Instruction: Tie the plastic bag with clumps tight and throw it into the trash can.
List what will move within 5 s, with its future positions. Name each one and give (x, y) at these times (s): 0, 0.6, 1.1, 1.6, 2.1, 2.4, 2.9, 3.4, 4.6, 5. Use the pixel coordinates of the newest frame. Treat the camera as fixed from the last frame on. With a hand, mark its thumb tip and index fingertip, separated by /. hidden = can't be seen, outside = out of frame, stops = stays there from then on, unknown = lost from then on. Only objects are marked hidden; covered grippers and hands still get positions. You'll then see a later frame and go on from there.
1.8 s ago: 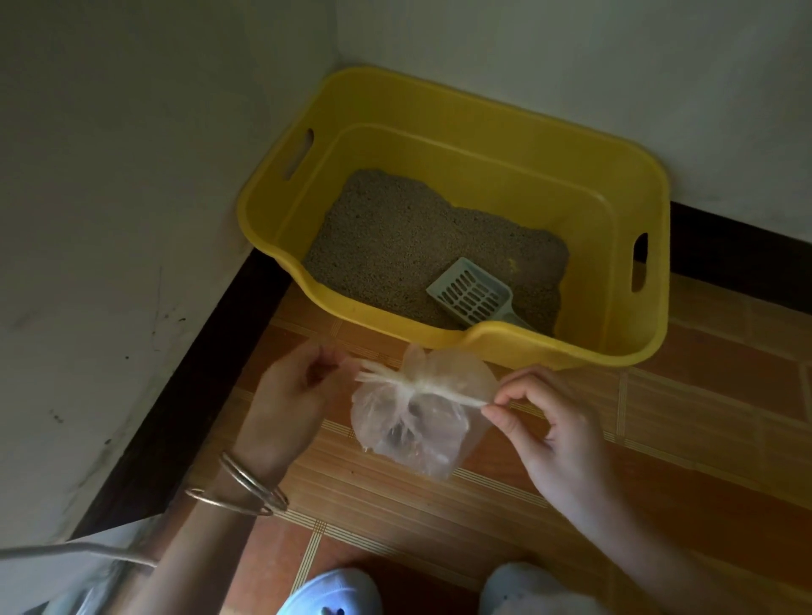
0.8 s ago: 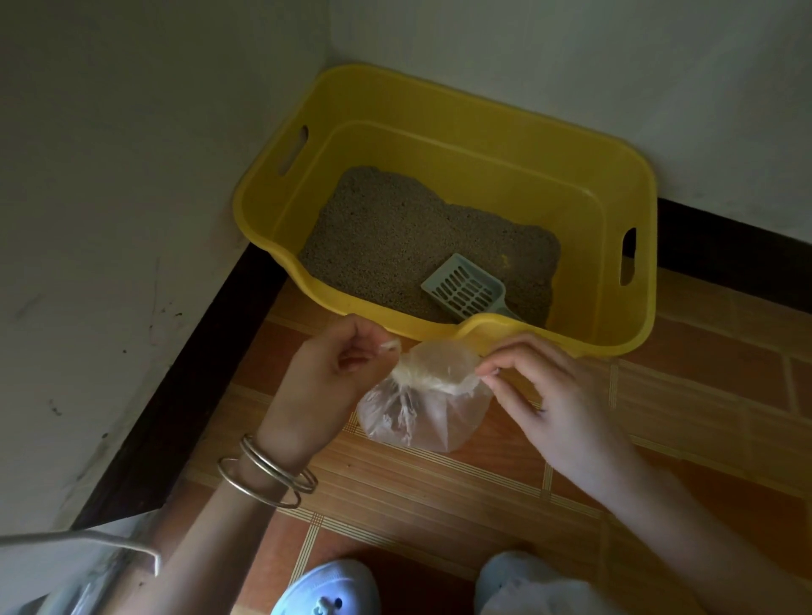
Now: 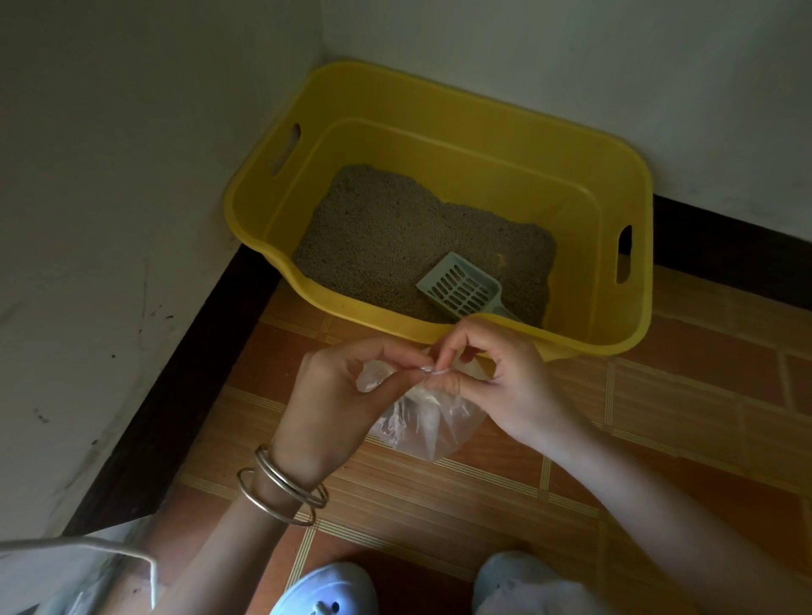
small translucent plastic bag with clumps: (425, 408) (443, 436) (489, 382) (592, 167) hidden hidden hidden hidden hidden hidden
left hand: (436, 376)/(433, 362) (436, 395)/(427, 369) (391, 302)/(378, 242) (406, 98)/(382, 72) unknown
right hand: (421, 378)/(435, 365) (426, 401)/(433, 386) (479, 292)/(490, 292) outside unknown

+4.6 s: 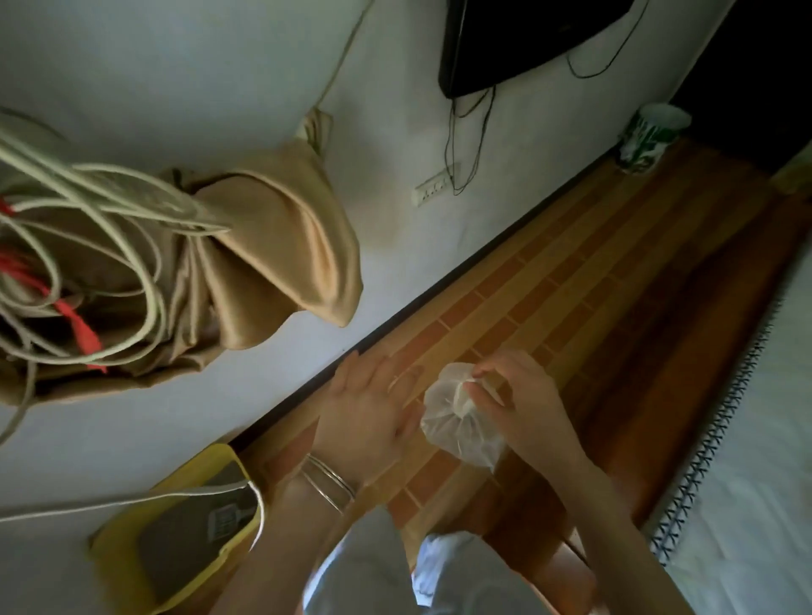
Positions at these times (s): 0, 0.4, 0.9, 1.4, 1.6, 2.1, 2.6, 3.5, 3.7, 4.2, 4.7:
small translucent plastic bag with clumps: (462, 416) (543, 370) (577, 224) (604, 200) (640, 180) (723, 133) (740, 104) (773, 65) (797, 46) (811, 41) outside
left hand: (417, 408)/(414, 379) (508, 336)/(494, 331) (547, 219)/(542, 217) (590, 177)/(575, 193) (613, 171)/(607, 172) (683, 136)/(675, 138) (709, 100)/(701, 105) (744, 68)/(734, 75) (766, 52)/(757, 57) (784, 33)/(769, 44) (784, 6)/(776, 11)
right hand: (464, 382)/(469, 377) (552, 328)/(560, 323) (590, 213)/(595, 212) (619, 180)/(624, 178) (650, 164)/(654, 162) (727, 124)/(732, 123) (749, 96)/(752, 97) (780, 60)/(783, 60) (801, 46)/(804, 46) (811, 35)/(811, 37) outside

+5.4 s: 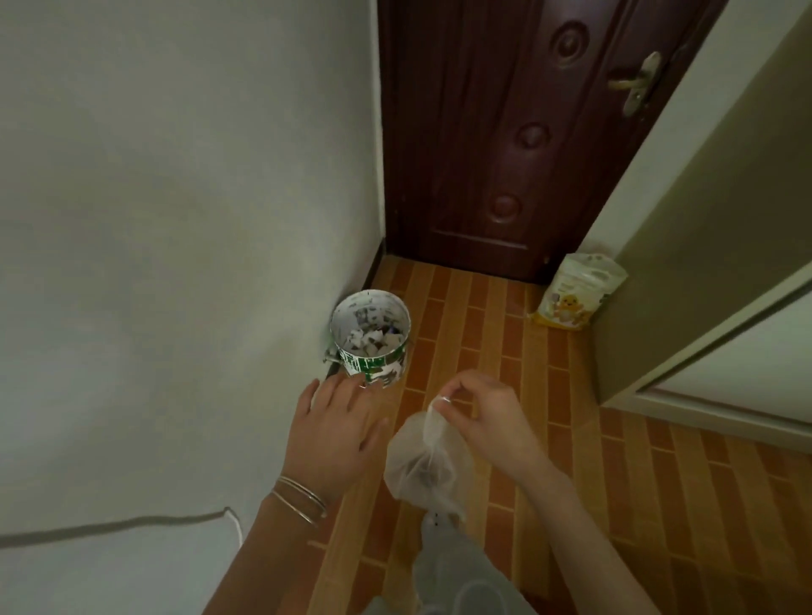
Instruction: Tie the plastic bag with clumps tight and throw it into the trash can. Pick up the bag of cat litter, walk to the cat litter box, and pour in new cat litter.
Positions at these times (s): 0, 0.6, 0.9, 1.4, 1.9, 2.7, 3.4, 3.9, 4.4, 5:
small translucent plastic bag with clumps: (429, 463) (429, 334) (401, 301) (376, 263) (370, 310) (383, 325) (383, 325) (383, 325) (383, 325) hidden
left hand: (380, 418)/(367, 396) (381, 301)/(372, 296) (359, 262)/(349, 261) (354, 251)/(350, 244) (355, 293)/(351, 285) (367, 278)/(365, 274) (444, 207)/(448, 198) (524, 220)/(530, 216) (590, 201)/(590, 198) (619, 179)/(618, 180)
right hand: (435, 401)/(438, 399) (424, 281)/(426, 280) (396, 250)/(398, 249) (376, 232)/(377, 230) (368, 288)/(369, 287) (386, 270)/(389, 264) (472, 231)/(478, 210) (549, 252)/(565, 227) (625, 237)/(638, 210) (659, 201)/(669, 182)

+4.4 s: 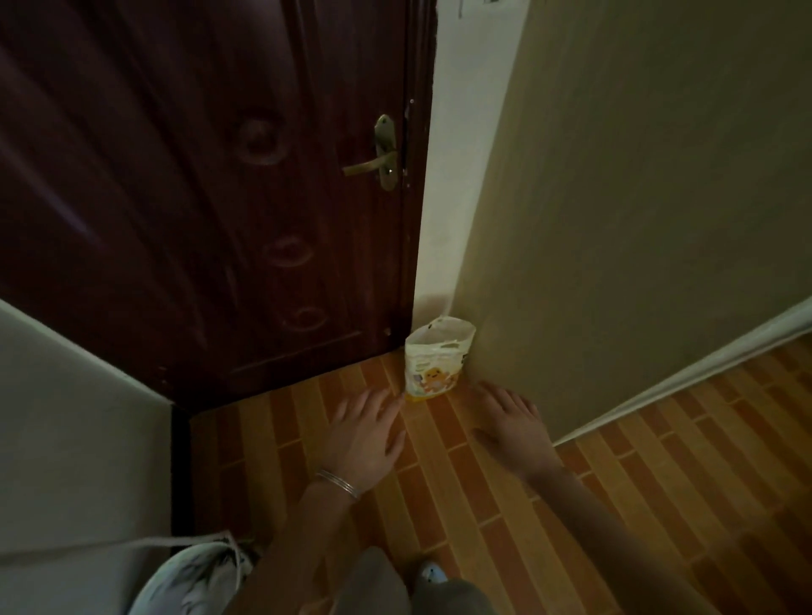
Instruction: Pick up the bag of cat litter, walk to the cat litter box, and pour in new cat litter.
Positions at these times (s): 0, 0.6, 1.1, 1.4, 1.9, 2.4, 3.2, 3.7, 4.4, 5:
white and yellow cat litter bag: (436, 359) (436, 359) (436, 359) (436, 359) (436, 366) (444, 365) (488, 350) (562, 427) outside outside
left hand: (402, 434)/(400, 404) (422, 319)/(421, 307) (427, 335)/(421, 313) (433, 343)/(422, 317) (422, 343)/(424, 336) (427, 344)/(427, 332) (467, 284)/(475, 275) (585, 344)/(589, 339) outside unknown
right hand: (475, 449)/(471, 394) (480, 319)/(478, 284) (473, 325)/(473, 296) (465, 342)/(463, 310) (458, 339)/(454, 323) (469, 335)/(470, 334) (543, 316)/(554, 323) (652, 445)/(672, 460) outside unknown

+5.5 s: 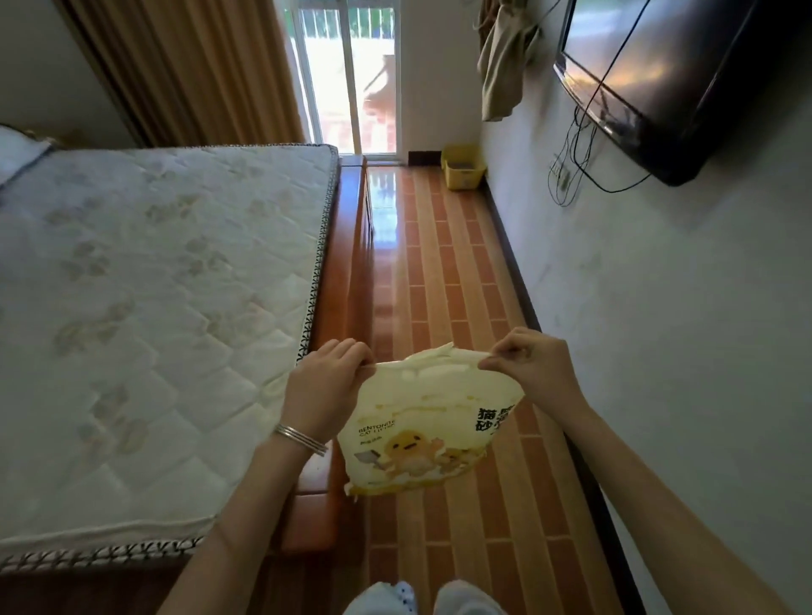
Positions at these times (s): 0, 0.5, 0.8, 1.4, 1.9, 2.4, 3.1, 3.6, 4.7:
white and yellow cat litter bag: (425, 421) (427, 297) (445, 241) (438, 172) (412, 132) (414, 105) (416, 76) (403, 60) (417, 40)
left hand: (370, 364)/(364, 371) (388, 250)/(383, 257) (403, 208)/(402, 204) (406, 156)/(406, 151) (391, 113)/(389, 108) (394, 93)/(393, 88) (399, 69)/(398, 66) (391, 52)/(390, 48) (406, 37)/(405, 33)
right hand: (477, 363)/(490, 357) (471, 257)/(480, 253) (479, 201)/(486, 191) (465, 149)/(469, 144) (440, 112)/(444, 109) (436, 89)/(439, 86) (435, 63)/(437, 59) (422, 49)/(425, 47) (431, 36)/(434, 35)

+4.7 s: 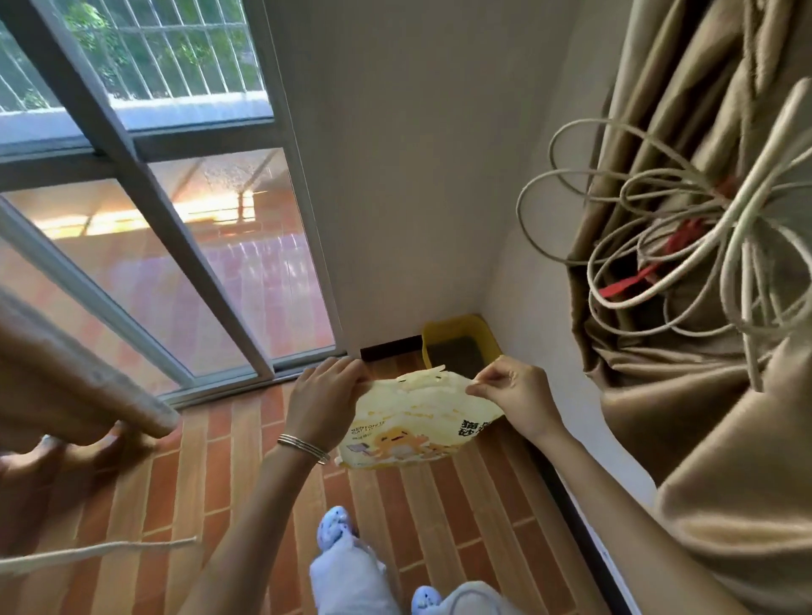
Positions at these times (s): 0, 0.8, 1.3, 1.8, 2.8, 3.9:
white and yellow cat litter bag: (412, 417) (364, 315) (389, 283) (394, 265) (404, 350) (414, 367)
left hand: (363, 389)/(361, 387) (355, 281)/(352, 284) (377, 251)/(375, 254) (387, 238)/(389, 241) (400, 328)/(402, 327) (404, 352)/(405, 337)
right hand: (465, 389)/(476, 386) (412, 325)/(414, 325) (426, 287)/(431, 290) (422, 275)/(424, 272) (424, 358)/(426, 360) (421, 395)/(438, 392)

